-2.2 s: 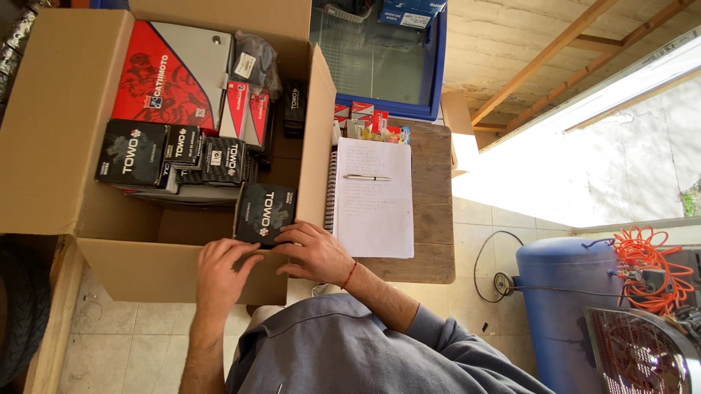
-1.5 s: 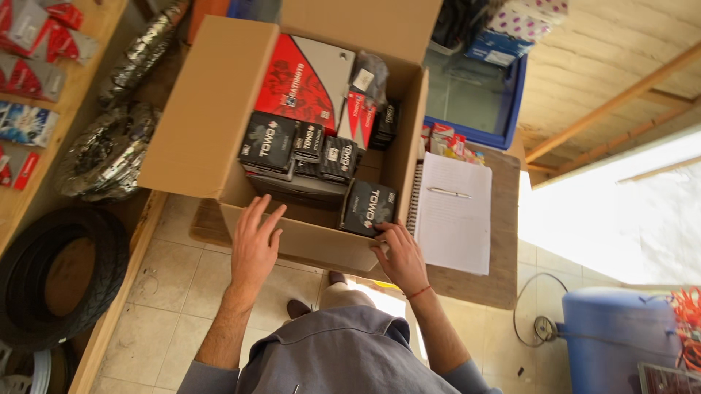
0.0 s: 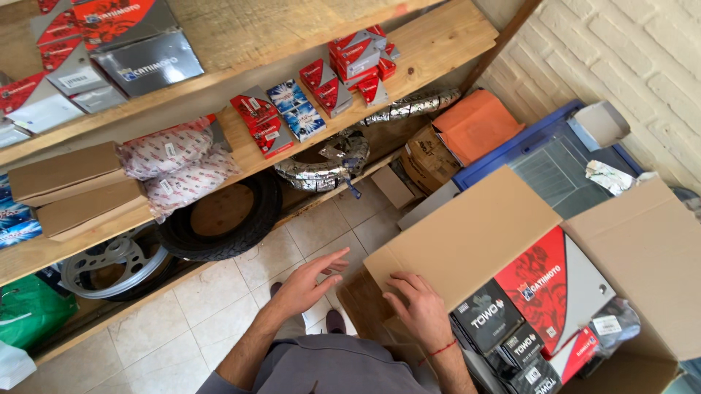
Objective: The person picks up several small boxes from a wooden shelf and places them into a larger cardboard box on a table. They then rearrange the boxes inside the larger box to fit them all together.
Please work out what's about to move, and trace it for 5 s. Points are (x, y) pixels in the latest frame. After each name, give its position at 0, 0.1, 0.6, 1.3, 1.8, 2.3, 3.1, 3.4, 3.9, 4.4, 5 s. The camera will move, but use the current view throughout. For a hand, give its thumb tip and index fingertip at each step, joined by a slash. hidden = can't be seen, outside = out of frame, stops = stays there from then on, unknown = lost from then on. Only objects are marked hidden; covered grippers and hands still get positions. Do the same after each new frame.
red and gray Catiimoto box: (139, 42) (139, 42) (139, 42) (139, 42) (139, 42) (147, 41) (167, 56) (171, 64) (174, 69) (184, 79) (209, 99)
left hand: (335, 276)/(348, 249) (322, 265)/(334, 240) (218, 204)/(224, 184) (138, 139)/(126, 117) (139, 111)/(119, 90) (140, 109)/(121, 90) (139, 118)/(139, 102) (145, 126)/(145, 111) (144, 120)/(139, 102) (160, 127)/(150, 111) (197, 133)/(153, 108)
right hand: (385, 295)/(388, 284) (371, 280)/(374, 270) (258, 204)/(250, 191) (218, 119)/(213, 101) (212, 84)/(211, 55) (216, 87)/(215, 67) (227, 82)/(225, 71) (230, 89)/(225, 91) (225, 80)/(222, 60) (238, 87)/(234, 81) (266, 97)/(268, 104)

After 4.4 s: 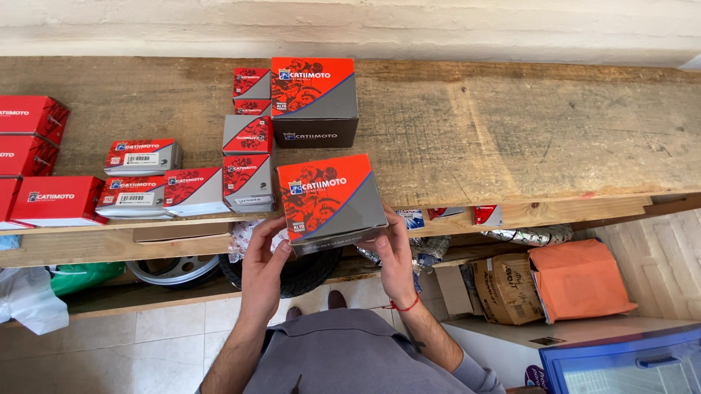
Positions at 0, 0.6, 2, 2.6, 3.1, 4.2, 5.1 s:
red and gray Catiimoto box: (331, 201) (344, 224) (440, 289) (434, 362) outside outside outside
left hand: (288, 242)/(284, 220) (321, 271)/(288, 215) (389, 290)/(397, 241) (365, 366)/(411, 310) (408, 384)/(432, 334) outside outside
right hand: (382, 236)/(376, 215) (401, 243)/(394, 234) (470, 343)/(485, 318) outside outside outside outside

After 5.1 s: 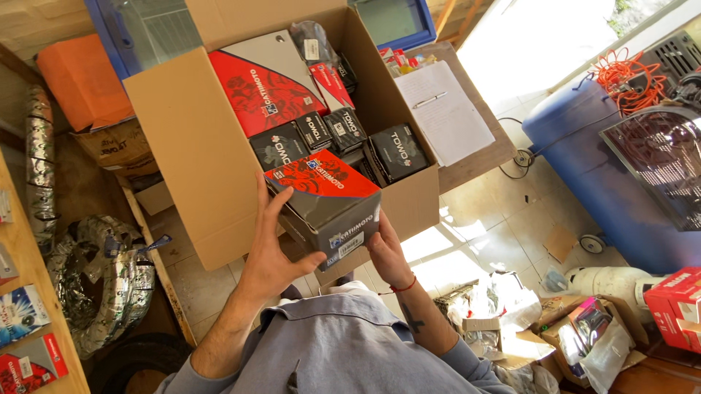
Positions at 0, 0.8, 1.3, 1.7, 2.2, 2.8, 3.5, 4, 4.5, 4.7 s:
red and gray Catiimoto box: (325, 205) (419, 169) (424, 160) (415, 147) (407, 142) (406, 135) (408, 128) (393, 127) (394, 140) (395, 137)
left hand: (333, 263)/(292, 186) (411, 184)/(377, 152) (418, 170)/(384, 144) (406, 153)/(376, 129) (393, 140)/(370, 119) unknown
right hand: (376, 232)/(372, 201) (444, 193)/(437, 149) (446, 183)/(440, 143) (435, 170)/(435, 134) (422, 165)/(426, 131) (426, 151)/(425, 117) (427, 155)/(422, 114) (420, 143)/(410, 105) (417, 138)/(405, 108) (419, 135)/(409, 105)

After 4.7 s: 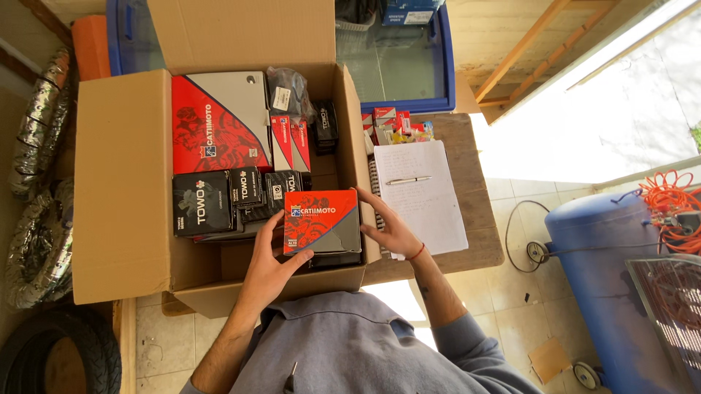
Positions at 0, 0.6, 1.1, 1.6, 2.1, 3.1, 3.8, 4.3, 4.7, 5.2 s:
red and gray Catiimoto box: (322, 223) (323, 224) (329, 233) stops
left hand: (315, 252)/(280, 211) (307, 237)/(285, 206) (316, 257)/(290, 219) (316, 259)/(291, 217) (302, 259)/(285, 211) (304, 281)/(311, 214) (305, 273)/(311, 215) stops
right hand: (359, 226)/(356, 191) (337, 264)/(357, 195) (345, 274)/(361, 202) (344, 275)/(360, 204) (346, 267)/(364, 220) (356, 268)/(349, 265) (352, 269)/(350, 265) (354, 269)/(351, 266) (355, 259)/(356, 247) (356, 259)/(356, 247)

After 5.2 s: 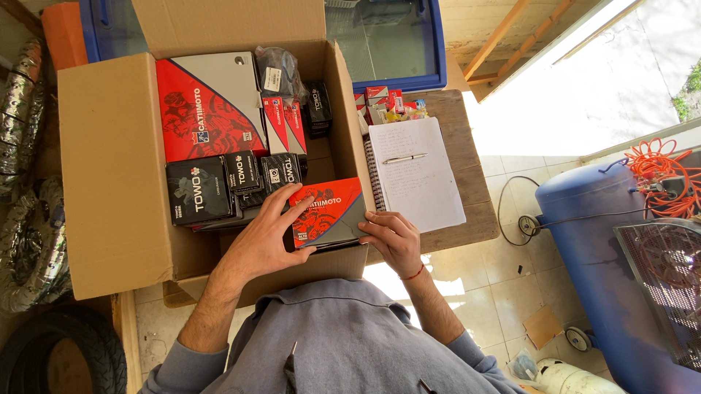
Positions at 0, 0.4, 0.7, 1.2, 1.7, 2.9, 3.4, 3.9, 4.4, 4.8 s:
left hand: (310, 254)/(313, 198) (311, 251)/(315, 197) (311, 251)/(311, 191) (315, 254)/(290, 188) (304, 254)/(307, 238) (304, 253)/(308, 236) (303, 252)/(307, 235) (305, 250)/(307, 230) (305, 251)/(307, 223) (305, 251)/(308, 223)
right hand: (360, 237)/(360, 225) (359, 251)/(368, 213) (360, 242)/(379, 204) (361, 228)/(368, 199) (361, 201)/(376, 181) (362, 173)/(347, 165) (360, 178)/(350, 155) (346, 224)/(340, 203) (337, 250)/(337, 237) (391, 229)/(386, 222)

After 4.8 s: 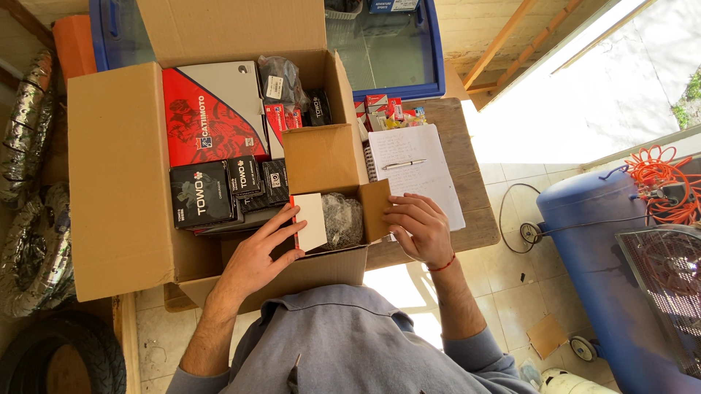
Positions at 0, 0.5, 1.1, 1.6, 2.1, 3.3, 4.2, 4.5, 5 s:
left hand: (303, 253)/(306, 225) (303, 253)/(306, 224) (302, 248)/(306, 223) (339, 251)/(336, 240) (292, 236)/(287, 223) (311, 244)/(297, 205) (317, 254)/(303, 207) stops
right hand: (388, 231)/(384, 224) (369, 244)/(366, 213) (362, 240)/(359, 220) (362, 244)/(360, 224) (369, 240)/(362, 225) (368, 238)/(362, 225) (369, 236)/(363, 223) (370, 234)/(363, 224) (371, 230)/(362, 220)

